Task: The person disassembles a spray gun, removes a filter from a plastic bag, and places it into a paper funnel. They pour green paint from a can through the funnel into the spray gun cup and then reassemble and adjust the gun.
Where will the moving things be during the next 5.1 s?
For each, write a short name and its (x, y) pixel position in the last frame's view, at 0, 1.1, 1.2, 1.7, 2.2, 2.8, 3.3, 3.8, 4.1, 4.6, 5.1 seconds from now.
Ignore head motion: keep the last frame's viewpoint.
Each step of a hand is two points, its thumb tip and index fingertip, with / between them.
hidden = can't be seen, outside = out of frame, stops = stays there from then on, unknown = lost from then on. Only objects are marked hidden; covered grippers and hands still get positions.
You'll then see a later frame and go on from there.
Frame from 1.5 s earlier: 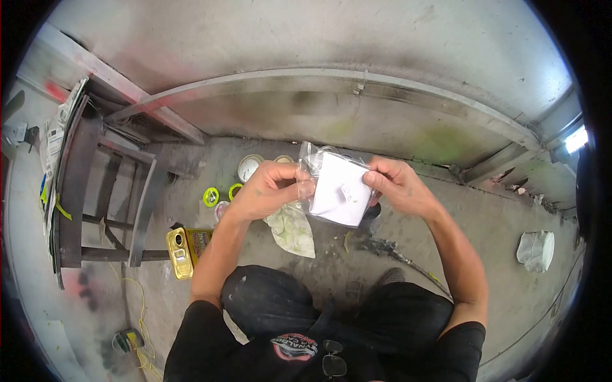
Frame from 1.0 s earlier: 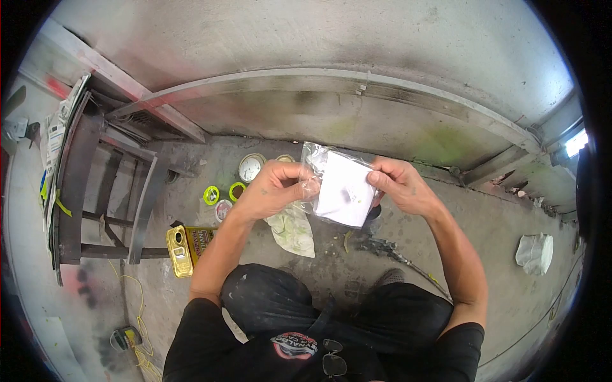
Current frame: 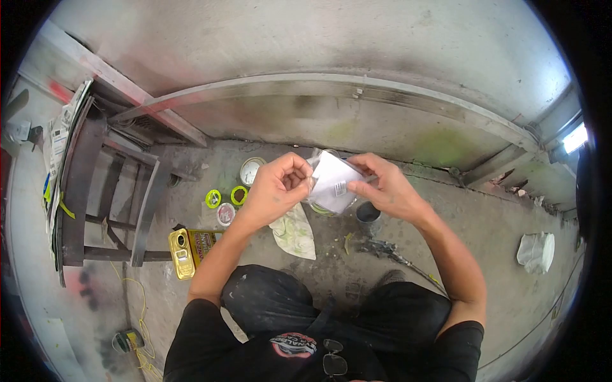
clear plastic bag of paper filters: (339, 181) (267, 220) (257, 222) (270, 228) (270, 228) (270, 228) (270, 228) (267, 223) (217, 208) (213, 197) (213, 197)
white paper filter funnel: (333, 181) (188, 231) (203, 226) (327, 201) (358, 161) (310, 217) (328, 273) stops
metal stirring stick: hidden (335, 181) hidden hidden hidden (348, 180) (336, 182) (335, 213) (339, 209) (340, 216) (331, 215)
left hand: (311, 181)/(308, 178) (173, 233)/(169, 227) (186, 229)/(184, 223) (300, 192)/(302, 188) (344, 176)/(335, 161) (300, 221)/(295, 215) (313, 259)/(306, 242) (272, 231)/(256, 230) (218, 217)/(219, 219) (200, 203)/(184, 203) (285, 228)/(273, 227)
right hand: (351, 181)/(353, 174) (264, 215)/(267, 193) (253, 214)/(255, 180) (335, 215)/(339, 199) (384, 172)/(386, 164) (351, 182)/(360, 176) (344, 178)/(343, 181) (367, 215)/(364, 218) (368, 222)/(365, 229) (376, 241)/(373, 239) (363, 239)/(366, 246)

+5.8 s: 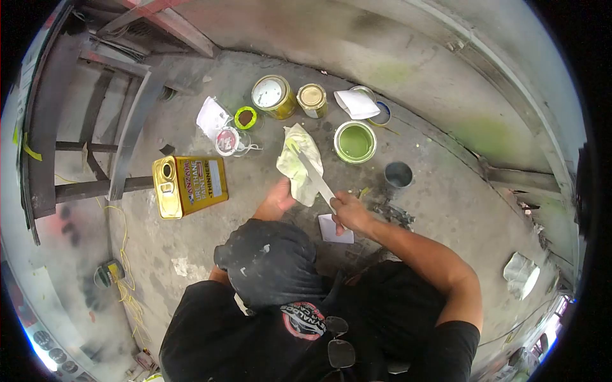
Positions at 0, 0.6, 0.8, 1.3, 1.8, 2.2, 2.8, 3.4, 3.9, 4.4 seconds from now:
white paper filter funnel: (334, 229) (334, 229) (334, 229) (334, 229) (334, 229) (334, 229) (334, 229) (340, 176) (364, 172) (346, 158)
metal stirring stick: (318, 180) (319, 187) (321, 193) (289, 116) (291, 84) (312, 101) stops
paint-stained white rag: (298, 164) (298, 152) (298, 152) (293, 134) stops
spray gun with cup and air hose: (395, 208) (395, 208) (395, 208) (395, 208) (395, 208) (395, 208) (392, 209) (388, 219) (358, 219) (347, 208)
left hand: (292, 167)/(305, 164) (294, 150)/(306, 145) (289, 150)/(298, 145) (281, 142)/(289, 146) (256, 219)/(262, 217) (262, 207)/(267, 203) (313, 227)/(320, 210) (315, 192)/(316, 188) (337, 206)/(358, 189) (333, 193)/(331, 175)
right hand: (332, 202)/(331, 210) (332, 199)/(334, 207) (341, 207)/(345, 218) (318, 139)/(316, 148) (301, 114)/(295, 121) (308, 136)/(312, 146) (403, 212)/(415, 198) (400, 234)/(399, 225) (368, 230)/(368, 218) (358, 221)/(361, 211)

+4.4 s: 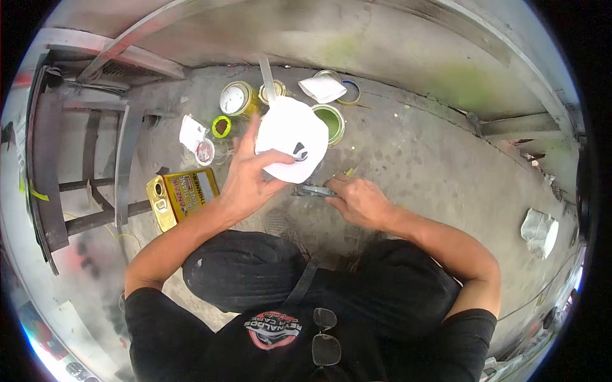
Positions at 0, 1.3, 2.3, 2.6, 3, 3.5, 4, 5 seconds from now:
white paper filter funnel: (293, 140) (285, 166) (321, 148) (321, 149) (319, 148) (322, 146) (324, 143) (329, 142)
spray gun with cup and air hose: (316, 191) (331, 191) hidden hidden hidden hidden hidden (344, 185)
yellow and blue can of green paint: (329, 124) (329, 123) (393, 109) (399, 108) (398, 106) (402, 99) (403, 95) (405, 113)
left hand: (291, 178)/(284, 160) (278, 185)/(276, 162) (313, 170)/(305, 141) (312, 170)/(305, 135) (317, 171)/(304, 127) (318, 171)/(305, 123) (318, 170)/(306, 122) (320, 173)/(311, 119)
right hand: (331, 201)/(333, 191) (328, 144)/(340, 103) (390, 138)/(403, 77) (401, 126)/(396, 92) (397, 124)/(384, 99) (397, 126)/(371, 105) (392, 124)/(356, 131) (396, 122)/(422, 101)

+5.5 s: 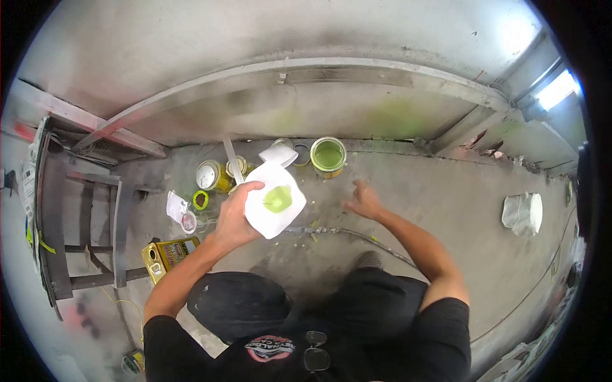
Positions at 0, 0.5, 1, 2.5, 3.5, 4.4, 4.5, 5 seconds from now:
white paper filter funnel: (274, 199) (318, 188) (319, 181) (323, 143) stops
spray gun with cup and air hose: (296, 229) (337, 230) (339, 222) (330, 219) (319, 225) (318, 224) (316, 227) (358, 216)
round white spray cup lid: (207, 176) (207, 176) (207, 176) (207, 176) (218, 170) (289, 195) (287, 195) (366, 157)
left hand: (275, 223)/(261, 185) (308, 213)/(304, 167) (289, 198)/(306, 185) (166, 228)/(164, 226) (224, 186)/(215, 157) (296, 217)/(301, 174) (305, 211)/(301, 168) (354, 220)/(365, 182)
right hand: (342, 209)/(354, 182) (321, 237)/(315, 216) (332, 229)/(330, 209) (331, 238)/(326, 229) (323, 243)/(324, 226) (322, 242)/(327, 221) (320, 243)/(323, 224) (338, 232)/(337, 232)

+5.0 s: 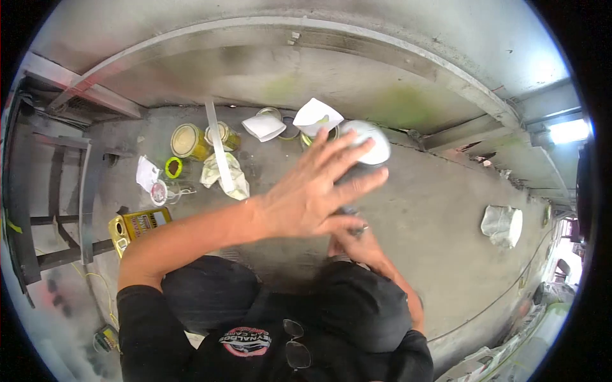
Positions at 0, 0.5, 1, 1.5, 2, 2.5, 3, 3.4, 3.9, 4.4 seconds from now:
spray gun with cup and air hose: (352, 205) (431, 177) (433, 173) (437, 177) (447, 181) (441, 177) (437, 178) (432, 179) (428, 178) (427, 178)
round white spray cup lid: (367, 142) (481, 146) (479, 146) (479, 147) (501, 148) (495, 144) (490, 146) (486, 142) (481, 140) (478, 141)
left hand: (358, 214)/(380, 175) (365, 237)/(375, 223) (438, 213)/(447, 200) (430, 211)/(443, 204) (405, 238)/(408, 240) (401, 233)/(403, 236) stops
right hand: (329, 220)/(325, 219) (428, 185)/(408, 185) (411, 197)/(407, 199) (415, 202)/(406, 203) (454, 189)/(430, 184) (449, 183)/(423, 181) (436, 181)/(419, 182) (425, 186)/(413, 187) stops

